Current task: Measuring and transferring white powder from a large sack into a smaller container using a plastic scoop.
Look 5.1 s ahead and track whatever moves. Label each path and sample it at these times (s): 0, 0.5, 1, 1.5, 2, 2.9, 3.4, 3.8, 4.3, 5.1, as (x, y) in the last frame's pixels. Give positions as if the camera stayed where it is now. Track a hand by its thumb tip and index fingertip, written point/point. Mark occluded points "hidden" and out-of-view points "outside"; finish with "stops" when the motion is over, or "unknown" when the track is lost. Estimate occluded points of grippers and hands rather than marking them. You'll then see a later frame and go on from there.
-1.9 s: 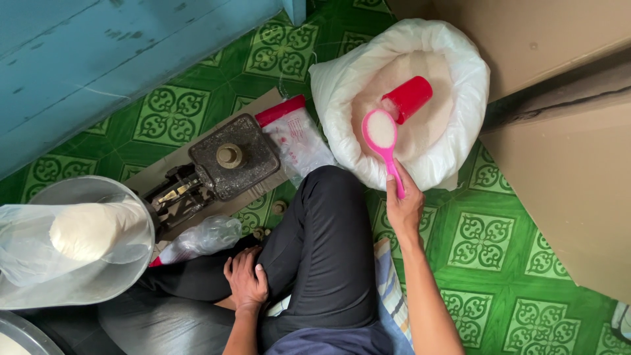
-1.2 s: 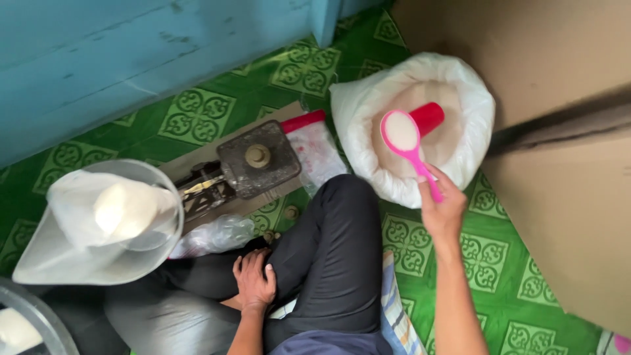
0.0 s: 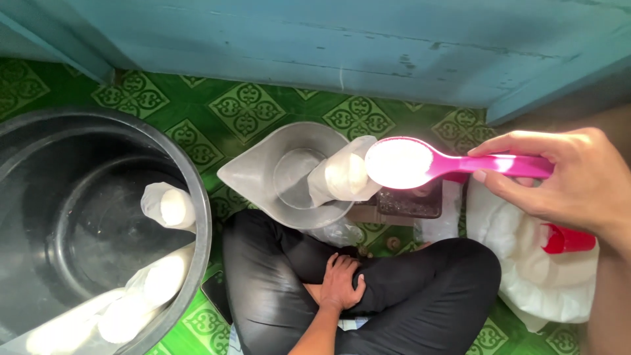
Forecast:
pink plastic scoop: (442, 165) (432, 162) (431, 160) (433, 158) (436, 156) (434, 156) (432, 156) (431, 155) (430, 154) (414, 158)
right hand: (488, 178)/(482, 152) (477, 175)/(465, 148) (472, 173)/(461, 147) (474, 169)/(464, 142) (476, 168)/(466, 144) (477, 166)/(464, 142) (473, 166)/(461, 143) (471, 163)/(460, 138) (471, 162)/(460, 139) (454, 162)/(442, 142)

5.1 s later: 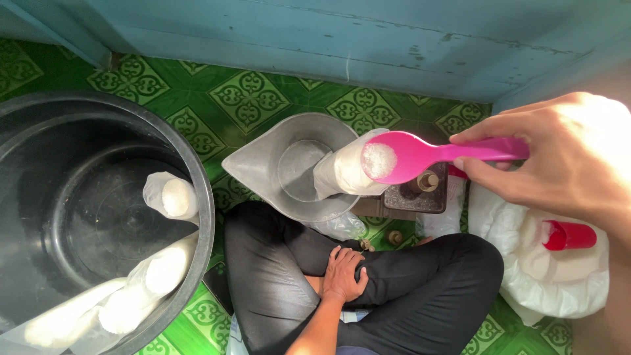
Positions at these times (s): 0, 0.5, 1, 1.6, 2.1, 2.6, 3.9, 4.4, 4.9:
pink plastic scoop: (432, 155) (423, 154) (437, 147) (437, 151) (465, 169) (522, 224) (546, 269) (554, 285) (539, 279)
left hand: (364, 270)/(363, 260) (364, 271)/(363, 261) (364, 270)/(362, 260) (362, 268)/(361, 259) (360, 267)/(359, 257) (362, 274)/(365, 261) (357, 282)/(363, 266) stops
right hand: (474, 160)/(462, 139) (459, 163)/(453, 138) (472, 159)/(464, 136) (471, 173)/(458, 143) (506, 201)/(507, 164) (540, 271)/(542, 250) (534, 291)/(545, 275) (542, 314)/(554, 301) (540, 315)/(535, 300)

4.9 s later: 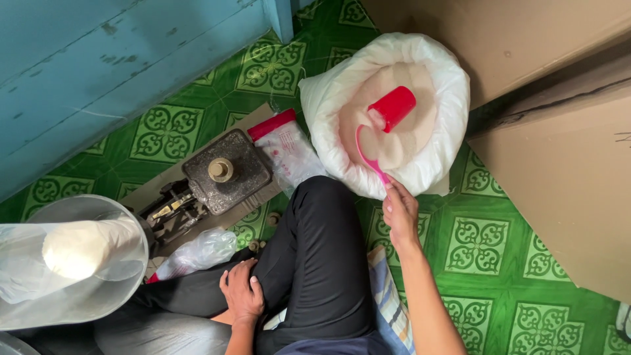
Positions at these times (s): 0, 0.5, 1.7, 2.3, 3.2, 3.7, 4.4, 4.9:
pink plastic scoop: (371, 158) (381, 161) (235, 145) (2, 232) outside outside outside outside
left hand: (256, 279)/(255, 261) (257, 279)/(254, 261) (254, 275)/(247, 262) (246, 277)/(240, 267) stops
right hand: (388, 187)/(384, 176) (386, 189)/(393, 171) (284, 162)/(270, 130) (33, 221)/(7, 200) outside outside outside outside

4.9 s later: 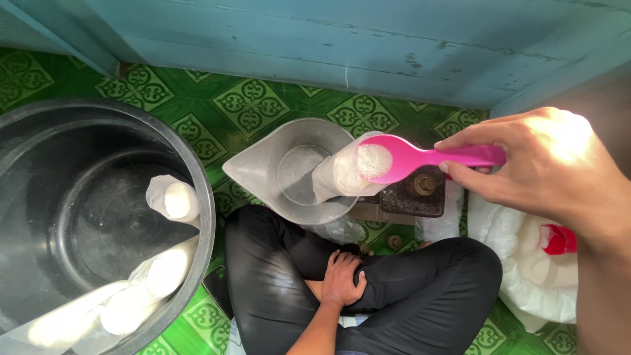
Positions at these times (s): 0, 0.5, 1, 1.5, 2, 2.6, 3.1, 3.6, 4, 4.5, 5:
pink plastic scoop: (420, 158) (422, 155) (426, 153) (424, 154) (417, 164) (566, 226) (606, 306) (543, 279) (551, 283) (534, 275) (534, 275)
left hand: (363, 274)/(360, 264) (362, 274)/(360, 263) (362, 273)/(360, 263) (362, 273)/(359, 263) (360, 271)/(358, 260) (362, 279)/(362, 265) (360, 285)/(361, 267) (360, 288)/(364, 270) (362, 281)/(364, 267) (386, 299)/(386, 294) (354, 176)/(323, 188)
right hand: (457, 167)/(450, 142) (462, 164)/(453, 141) (467, 164)/(460, 142) (456, 163)/(454, 147) (451, 178)/(445, 163) (592, 271)/(598, 244) (612, 330)/(611, 321) (546, 297)/(549, 288) (533, 284)/(559, 280) (440, 269)/(440, 250) (380, 170)/(398, 145)

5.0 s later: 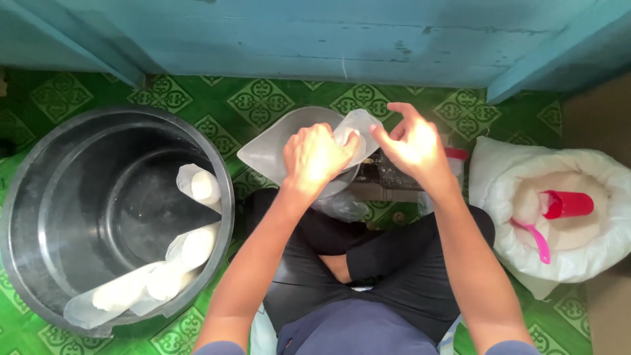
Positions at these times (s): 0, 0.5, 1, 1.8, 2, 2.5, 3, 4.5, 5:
clear plastic bag of white powder: (355, 138) (338, 151) (301, 158) (361, 145) (350, 147) stops
left hand: (352, 137)/(328, 152) (314, 149)/(311, 160) (272, 152)/(277, 163) (341, 141)/(333, 155) (327, 126)/(330, 148) (331, 176)/(318, 159) (321, 165)/(320, 165) (347, 173)/(314, 150) (348, 171)/(317, 141)
right hand: (374, 132)/(389, 112) (360, 139)/(355, 114) (312, 145)/(308, 121) (387, 138)/(383, 122) (388, 137)/(385, 121) (344, 172)/(362, 146) (347, 153)/(356, 155) (355, 123)/(357, 120) (371, 134)/(380, 131)

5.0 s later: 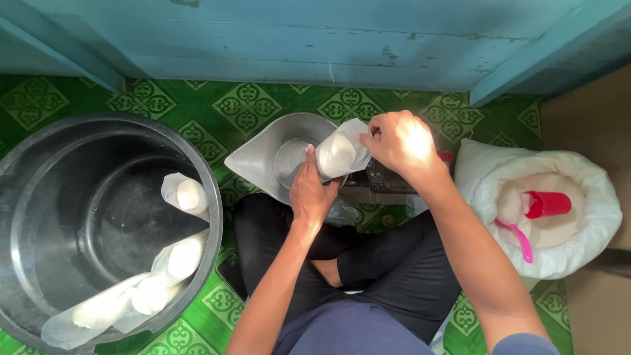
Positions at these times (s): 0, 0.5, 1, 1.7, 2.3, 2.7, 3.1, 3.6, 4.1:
red plastic cup: (546, 204) (546, 204) (546, 204) (546, 204) (546, 204) (546, 204) (563, 214) (602, 214) (601, 208)
left hand: (342, 176)/(310, 145) (344, 180)/(314, 147) (306, 174)/(292, 144) (295, 184)/(286, 164) (303, 277)/(301, 257) (290, 281)/(279, 262) stops
right hand: (366, 140)/(374, 137) (371, 143)/(382, 153) (373, 142)/(385, 156) (379, 123)/(393, 147) (473, 205)/(481, 188) (556, 236)/(575, 230) (544, 226)/(583, 204) (569, 220)/(605, 205) (577, 222)/(620, 207)

